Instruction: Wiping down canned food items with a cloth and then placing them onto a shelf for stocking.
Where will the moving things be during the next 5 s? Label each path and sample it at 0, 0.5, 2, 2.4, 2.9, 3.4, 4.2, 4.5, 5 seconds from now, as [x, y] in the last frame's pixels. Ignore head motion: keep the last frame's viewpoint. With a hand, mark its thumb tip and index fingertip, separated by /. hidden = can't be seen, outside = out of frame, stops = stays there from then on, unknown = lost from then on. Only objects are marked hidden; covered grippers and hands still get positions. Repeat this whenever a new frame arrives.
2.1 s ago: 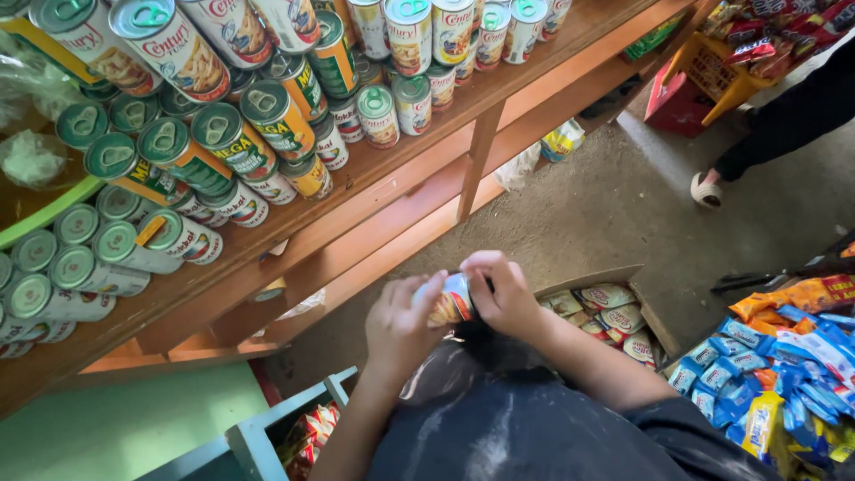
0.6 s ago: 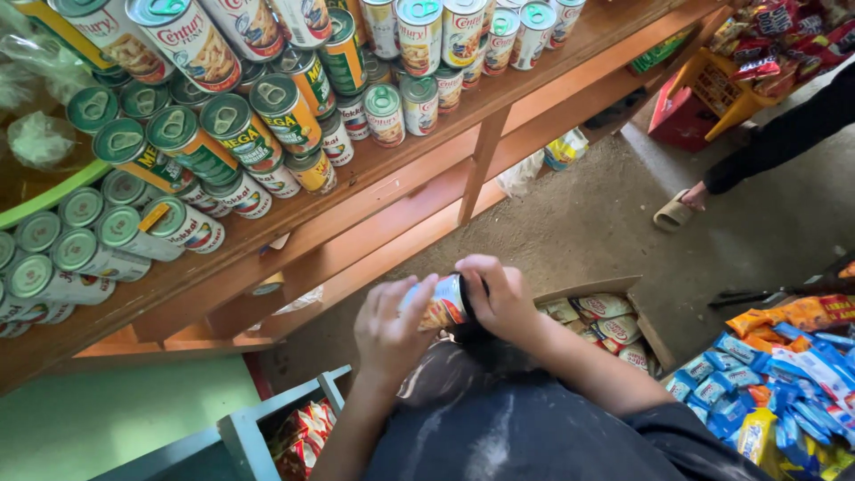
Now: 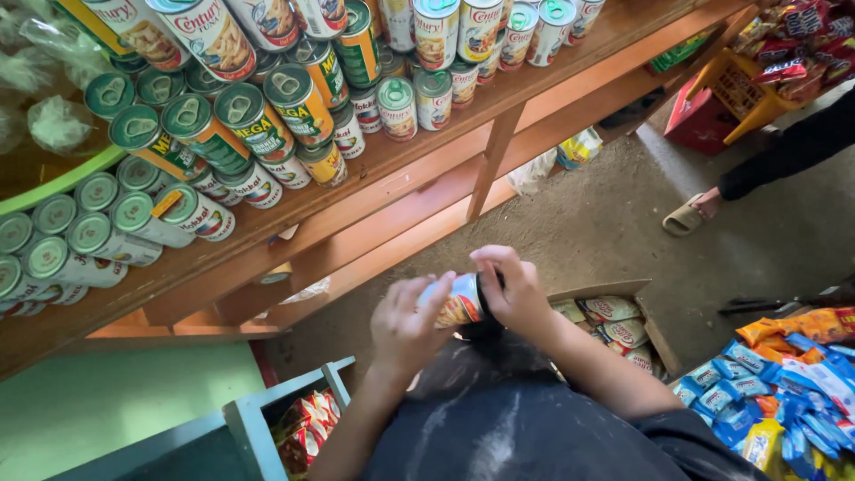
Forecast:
white Century Tuna can with green lid: [454, 301] [447, 298] [441, 296] [433, 297] [446, 295] [450, 290] [444, 293] [441, 292] [452, 282]
black cloth: [490, 321] [481, 336] [469, 321] [465, 321] [483, 333] [480, 310] [477, 334] [477, 305] [475, 325]
left hand: [459, 309]/[453, 276] [453, 311]/[452, 274] [446, 304]/[440, 276] [442, 304]/[434, 273] [451, 305]/[447, 272] [455, 300]/[448, 268] [454, 312]/[444, 266] [465, 323]/[438, 264] [455, 285]/[450, 252]
right hand: [481, 268]/[471, 262] [477, 279]/[468, 272] [466, 267]/[458, 257] [461, 271]/[451, 264] [472, 266]/[463, 255] [475, 257]/[467, 242] [469, 268]/[459, 258] [472, 264]/[467, 251] [467, 254]/[448, 231]

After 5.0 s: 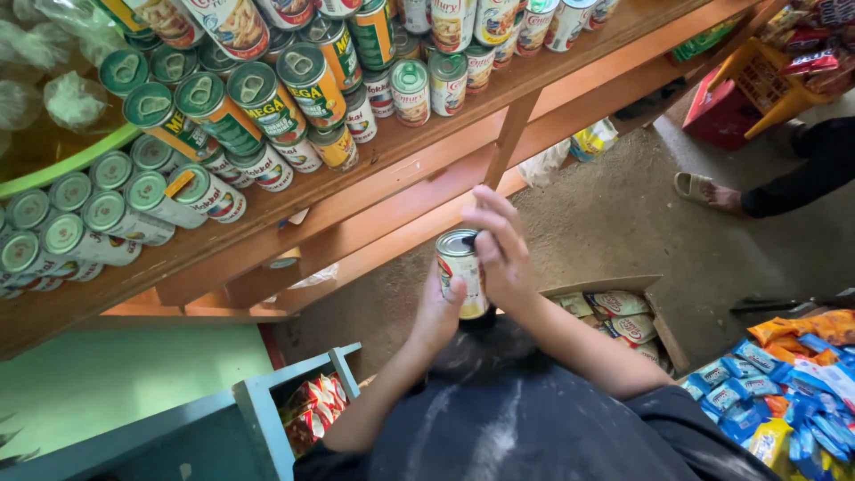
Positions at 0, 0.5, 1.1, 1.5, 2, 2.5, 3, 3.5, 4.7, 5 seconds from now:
white Century Tuna can with green lid: [461, 271] [470, 273] [448, 243] [450, 259] [456, 272] [454, 262] [461, 258] [479, 282] [462, 276] [440, 263]
black cloth: [484, 314] [486, 289] [466, 300] [464, 284] [477, 280] [466, 284] [469, 288] [509, 260] [481, 276] [483, 284]
left hand: [464, 274]/[459, 241] [450, 271]/[458, 239] [469, 271]/[422, 219] [452, 271]/[428, 229] [460, 285]/[427, 235] [450, 282]/[426, 229] [467, 287]/[456, 236] [470, 288]/[476, 233] [435, 255]/[436, 243] [419, 254]/[434, 244]
right hand: [477, 242]/[459, 218] [483, 240]/[486, 191] [468, 263]/[470, 216] [473, 274]/[478, 220] [485, 257]/[481, 204] [479, 263]/[486, 206] [492, 252]/[496, 197] [520, 223]/[510, 179] [481, 228]/[490, 218] [481, 238]/[491, 241]

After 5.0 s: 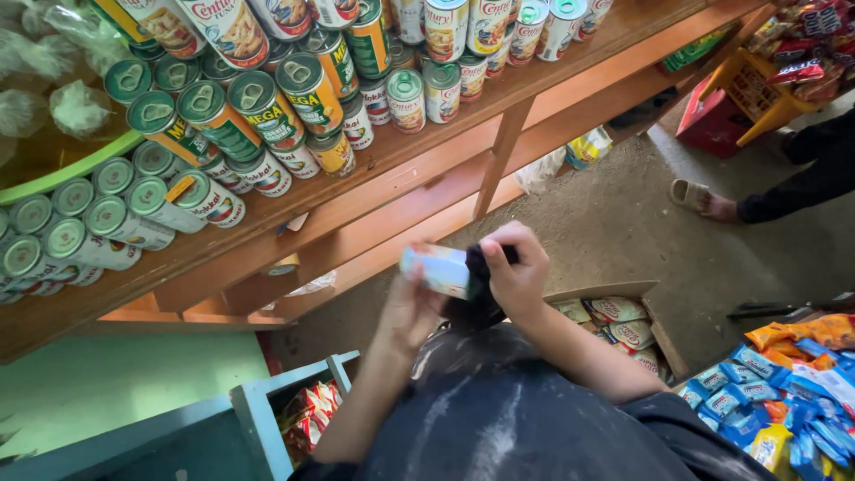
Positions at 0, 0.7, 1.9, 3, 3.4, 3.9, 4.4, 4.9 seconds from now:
white Century Tuna can with green lid: [437, 269] [450, 272] [450, 272] [438, 284] [474, 343] [381, 392] outside outside
black cloth: [478, 289] [486, 310] [466, 303] [472, 282] [413, 291] [347, 370] outside outside
left hand: [416, 260]/[431, 251] [431, 264]/[437, 260] [433, 263]/[426, 251] [422, 280]/[421, 255] [465, 323]/[462, 299] [357, 374]/[368, 361] outside outside
right hand: [477, 243]/[487, 247] [487, 258]/[486, 267] [484, 237]/[486, 238] [506, 216]/[507, 211] [425, 202]/[421, 200] [402, 370]/[368, 358] [241, 473]/outside outside

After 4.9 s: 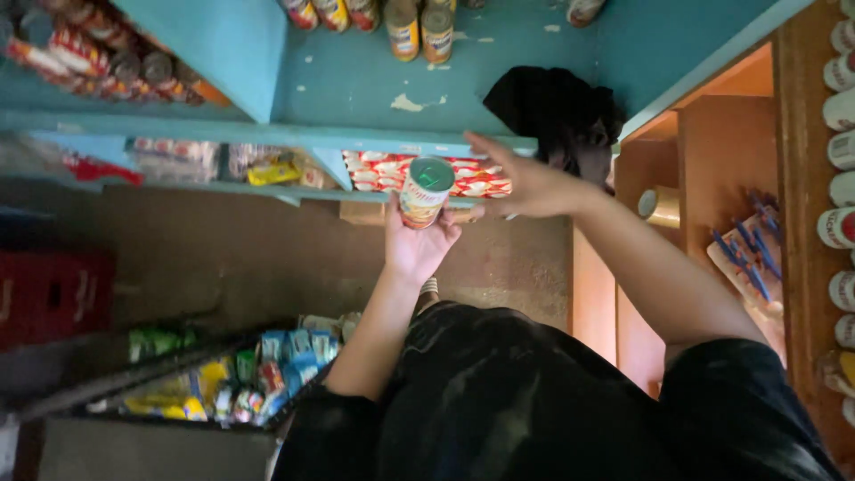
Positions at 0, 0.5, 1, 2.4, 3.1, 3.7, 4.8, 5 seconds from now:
white Century Tuna can with green lid: [425, 192] [464, 177] [448, 154] [539, 54] [546, 56] [554, 53] [554, 52] [565, 98]
black cloth: [561, 118] [561, 118] [520, 127] [518, 136] stops
left hand: [388, 189]/[432, 193] [464, 224]/[449, 162] [456, 184]/[437, 152] [536, 86]/[526, 45] [540, 87]/[533, 45] [544, 86]/[539, 44] [547, 84]/[539, 42] [542, 81]/[529, 42]
right hand: [476, 210]/[471, 127] [458, 199]/[470, 139] [503, 138]/[509, 84] [487, 159]/[494, 149] [494, 157]/[501, 148] [497, 156]/[503, 147] stops

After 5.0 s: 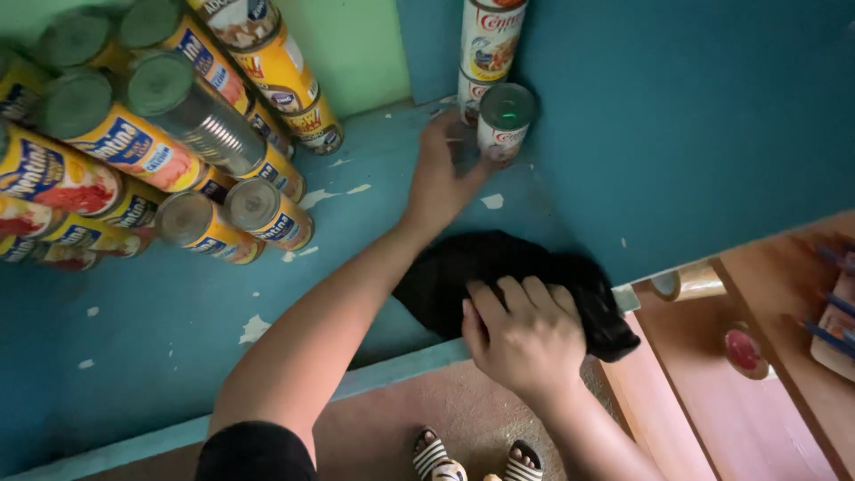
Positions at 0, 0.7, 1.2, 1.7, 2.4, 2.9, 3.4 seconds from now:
black cloth: [508, 283] [508, 283] [508, 283] [590, 354] hidden hidden hidden
left hand: [492, 163]/[458, 116] [456, 320]/[414, 289] [451, 327]/[401, 294] [535, 339]/[545, 311] outside unknown
right hand: [475, 296]/[480, 283] [511, 272]/[513, 244] unknown

